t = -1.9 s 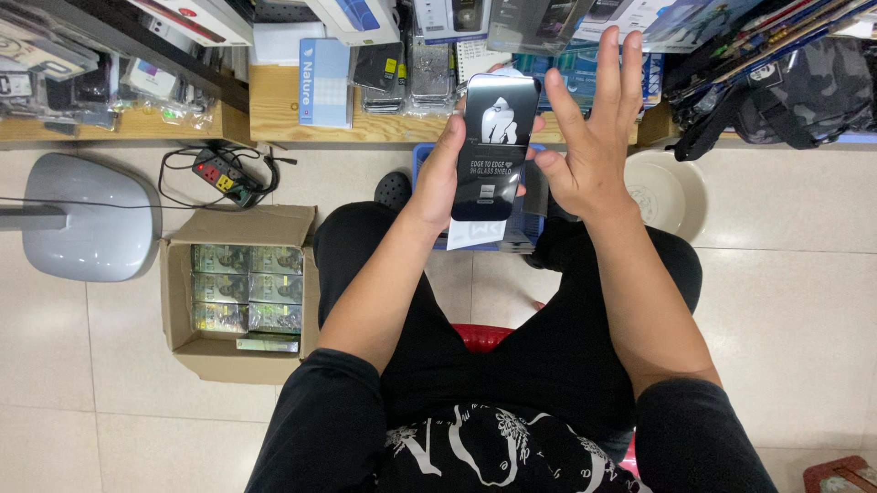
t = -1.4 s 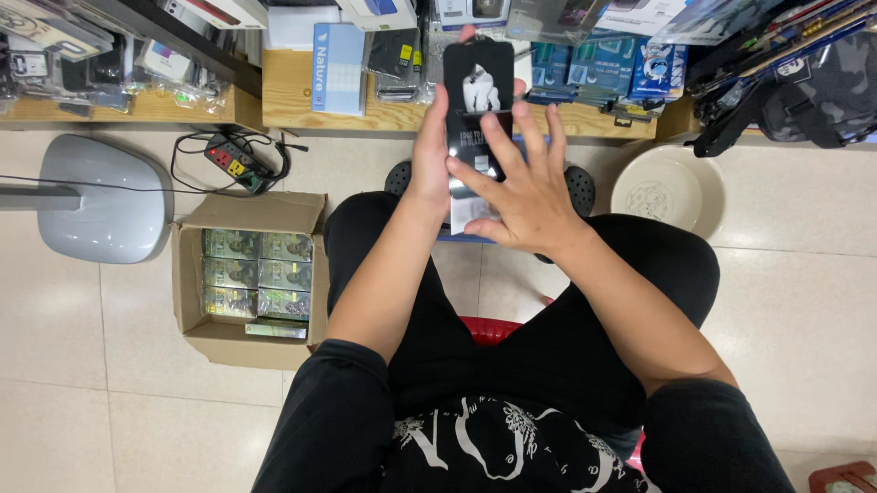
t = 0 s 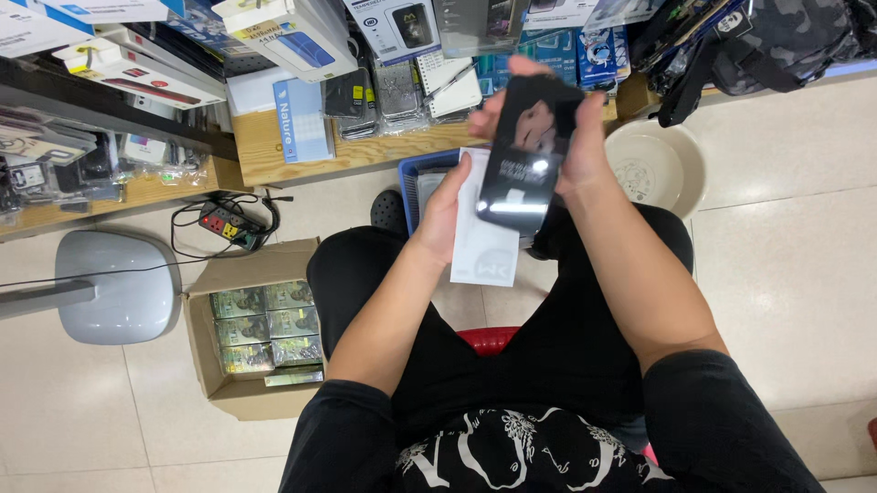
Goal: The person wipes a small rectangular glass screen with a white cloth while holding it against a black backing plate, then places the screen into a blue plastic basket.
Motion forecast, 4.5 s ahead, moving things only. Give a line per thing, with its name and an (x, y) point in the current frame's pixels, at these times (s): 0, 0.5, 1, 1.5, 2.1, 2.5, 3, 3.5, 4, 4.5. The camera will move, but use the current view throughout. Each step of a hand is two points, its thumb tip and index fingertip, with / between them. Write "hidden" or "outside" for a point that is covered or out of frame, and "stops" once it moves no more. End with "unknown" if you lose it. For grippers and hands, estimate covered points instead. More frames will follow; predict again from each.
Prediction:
black glass screen protector with gorilla print: (528, 153) (537, 160) (533, 174) (543, 173) (560, 131) (565, 112) (561, 115) (569, 113) (557, 115) (556, 118)
white paper sleeve: (485, 227) (444, 182) (444, 177) (451, 179) (448, 191) (482, 220) (486, 228) (483, 226) (489, 233) (483, 227)
left hand: (468, 158)/(523, 161) (440, 136)/(452, 133) (446, 134)/(451, 134) (470, 160)/(461, 141) (458, 145)/(462, 148) (506, 185)/(508, 184) (512, 193)/(514, 192) (512, 193)/(507, 189) (521, 202)/(521, 196) (514, 195)/(508, 193)
right hand: (595, 103)/(509, 70) (542, 119)/(488, 100) (523, 152)/(475, 129) (526, 149)/(481, 120) (590, 77)/(517, 68) (647, 41)/(556, 29) (637, 42)/(543, 40) (646, 43)/(551, 41) (625, 51)/(535, 52) (627, 48)/(531, 63)

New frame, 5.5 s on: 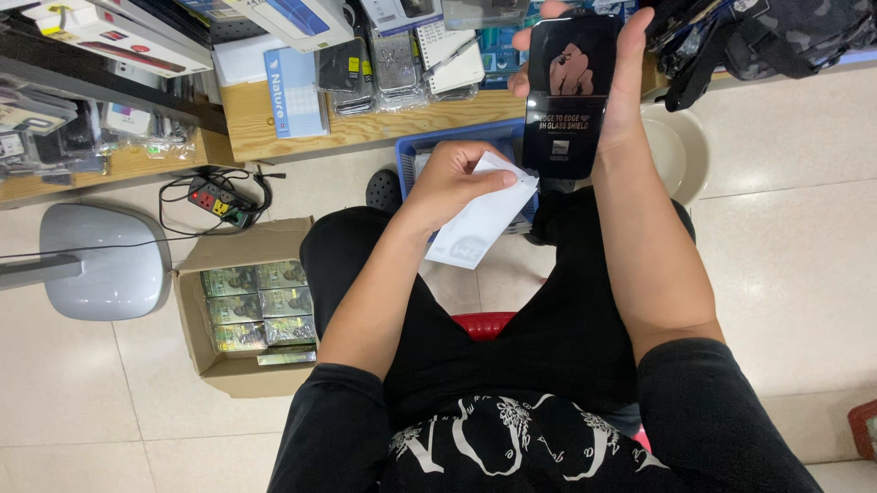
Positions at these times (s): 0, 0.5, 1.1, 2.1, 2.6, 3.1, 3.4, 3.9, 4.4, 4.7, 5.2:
black glass screen protector with gorilla print: (569, 99) (562, 93) (582, 86) (567, 99) (538, 97) (488, 118) (466, 128) hidden hidden hidden hidden
white paper sleeve: (481, 212) (494, 215) (485, 203) (487, 216) (514, 213) (483, 185) (469, 178) (458, 151) (453, 131) (441, 102) (408, 127)
left hand: (516, 177)/(512, 175) (525, 178)/(522, 179) (513, 174)/(511, 168) (522, 181)/(516, 179) (531, 183)/(507, 190) (486, 141)/(484, 141) (472, 130)/(467, 136) (460, 122)/(454, 100) (454, 116)/(452, 100) (357, 81)/(343, 66) (372, 100)/(333, 61)
right hand: (652, 17)/(548, 17) (642, 10)/(536, 20) (653, 5)/(552, 38) (637, 24)/(521, 46) (606, 27)/(506, 31) (523, 58)/(470, 73) (480, 119)/(467, 110) (472, 117)/(469, 93) (467, 123)/(472, 86) (453, 143)/(449, 138) (442, 155)/(445, 154)

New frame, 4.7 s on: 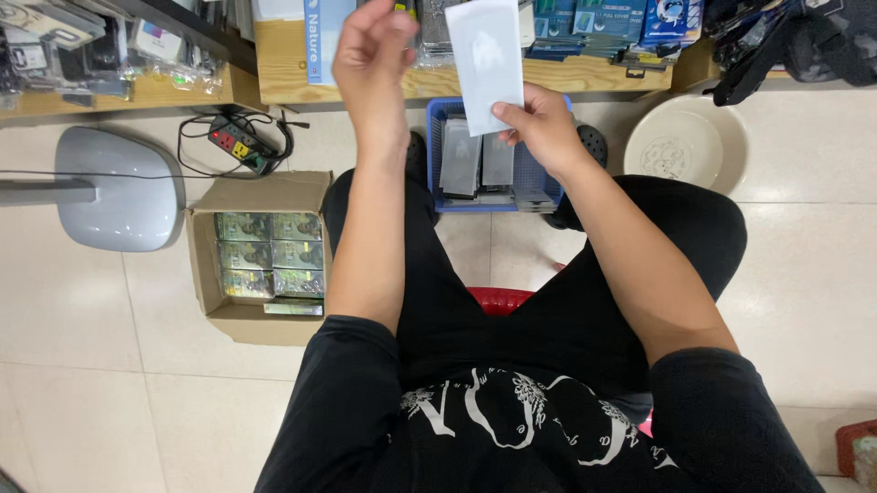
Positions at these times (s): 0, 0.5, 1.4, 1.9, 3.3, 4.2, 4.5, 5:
white paper sleeve: (486, 66) (451, 87) (512, 92) (494, 85) hidden hidden hidden hidden
second white paper sleeve: hidden hidden hidden hidden (494, 158) (483, 67) (459, 80) (478, 69)
left hand: (409, 28)/(396, 9) (421, 51)/(387, 4) (500, 91)/(463, 88) (486, 71)/(467, 59) (465, 66)/(458, 56) (465, 43)/(493, 18) (403, 25)/(497, 32) (415, 37)/(531, 50)
right hand: (493, 111)/(488, 106) (479, 123)/(482, 122) (540, 86)/(579, 87) (523, 87)/(529, 70) (489, 173)/(511, 165) (504, 83)/(500, 84) (470, 144)/(472, 149) (486, 137)/(482, 131)

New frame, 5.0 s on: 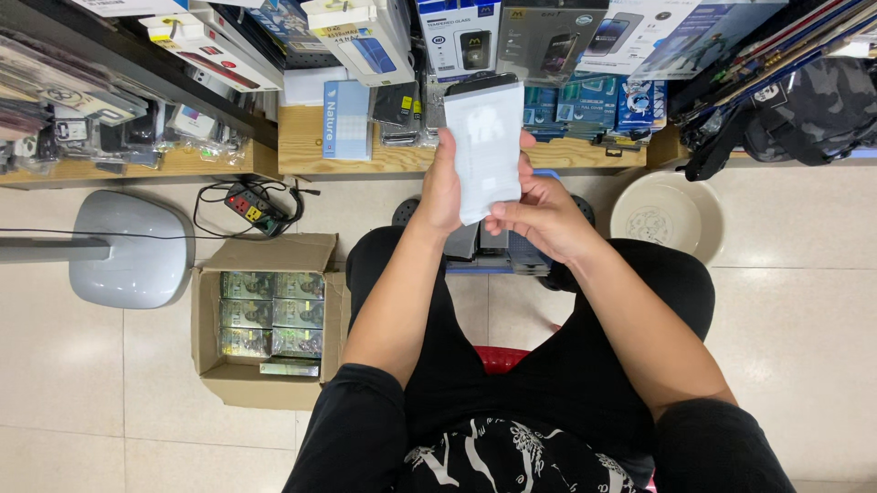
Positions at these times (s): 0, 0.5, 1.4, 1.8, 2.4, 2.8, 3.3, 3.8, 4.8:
second white paper sleeve: (485, 153) (482, 161) (548, 252) (536, 263) (500, 187) (504, 188) (459, 152) (491, 134) (471, 159)
second black glass screen protector with gorilla print: (481, 86) (476, 85) (596, 170) (582, 177) (500, 194) (505, 192) (463, 166) (498, 189) (477, 179)
left hand: (435, 129)/(530, 141) (435, 130)/(525, 145) (522, 192)/(594, 240) (522, 176)/(592, 202) (463, 150)/(533, 155) (469, 148)/(535, 156) (419, 125)/(487, 125) (467, 153)/(490, 147) (439, 139)/(487, 127)
right hand: (492, 208)/(488, 203) (493, 205)/(485, 201) (685, 136)/(609, 95) (670, 120)/(605, 94) (579, 131)/(564, 124) (568, 172)/(561, 132) (477, 253)/(460, 190) (495, 239)/(479, 172) (467, 259)/(451, 191)

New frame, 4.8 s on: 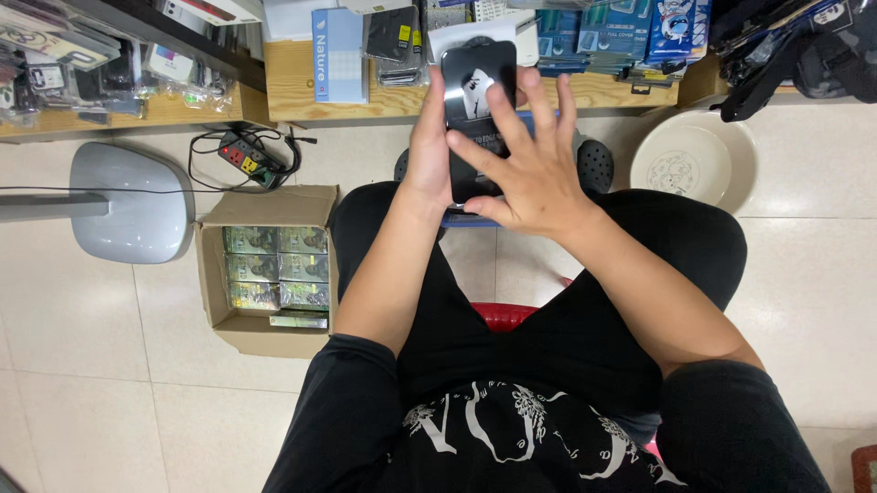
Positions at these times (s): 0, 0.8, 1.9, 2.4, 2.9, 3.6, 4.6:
second white paper sleeve: (473, 96) (444, 86) (503, 66) (498, 121) (485, 108) (424, 81) (481, 125)
second black glass screen protector with gorilla print: (480, 120) (452, 105) (506, 138) (489, 125) (480, 114) (425, 86) (500, 113)
left hand: (434, 71)/(492, 55) (392, 58)/(480, 43) (467, 89)/(529, 80) (454, 66)/(522, 72) (447, 56)/(510, 56) (369, 44)/outside (467, 78)/(501, 36)
right hand: (469, 214)/(450, 135) (509, 191)/(495, 114) (546, 151)/(539, 57) (553, 134)/(529, 52) (529, 149)/(508, 69) (500, 203)/(466, 144) (522, 179)/(479, 123)

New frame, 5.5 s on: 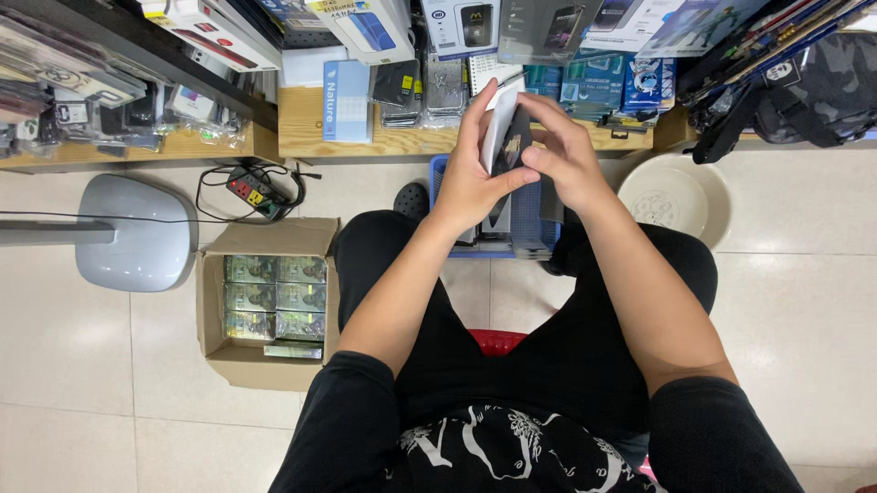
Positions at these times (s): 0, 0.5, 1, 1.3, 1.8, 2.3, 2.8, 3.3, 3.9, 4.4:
second white paper sleeve: (497, 126) (494, 113) (463, 136) (460, 137) (467, 114) (514, 156) (492, 152) (455, 135) (512, 148) (493, 141)
second black glass screen protector with gorilla print: (511, 151) (522, 139) (571, 131) (575, 137) (539, 152) (579, 122) (551, 145) (508, 175) (548, 143) (558, 135)
left hand: (535, 171)/(492, 83) (511, 140)/(491, 78) (474, 127)/(457, 74) (472, 124)/(449, 75) (507, 121)/(463, 74) (536, 162)/(515, 111) (523, 151)/(492, 104) (496, 124)/(441, 87) (553, 163)/(501, 109) (526, 152)/(487, 103)
right hand: (529, 148)/(515, 96) (551, 119)/(520, 89) (625, 85)/(562, 59) (637, 93)/(562, 61) (587, 104)/(524, 85) (644, 74)/(576, 55) (604, 94)/(537, 78) (544, 129)/(483, 118) (593, 95)/(531, 80) (615, 84)/(545, 72)

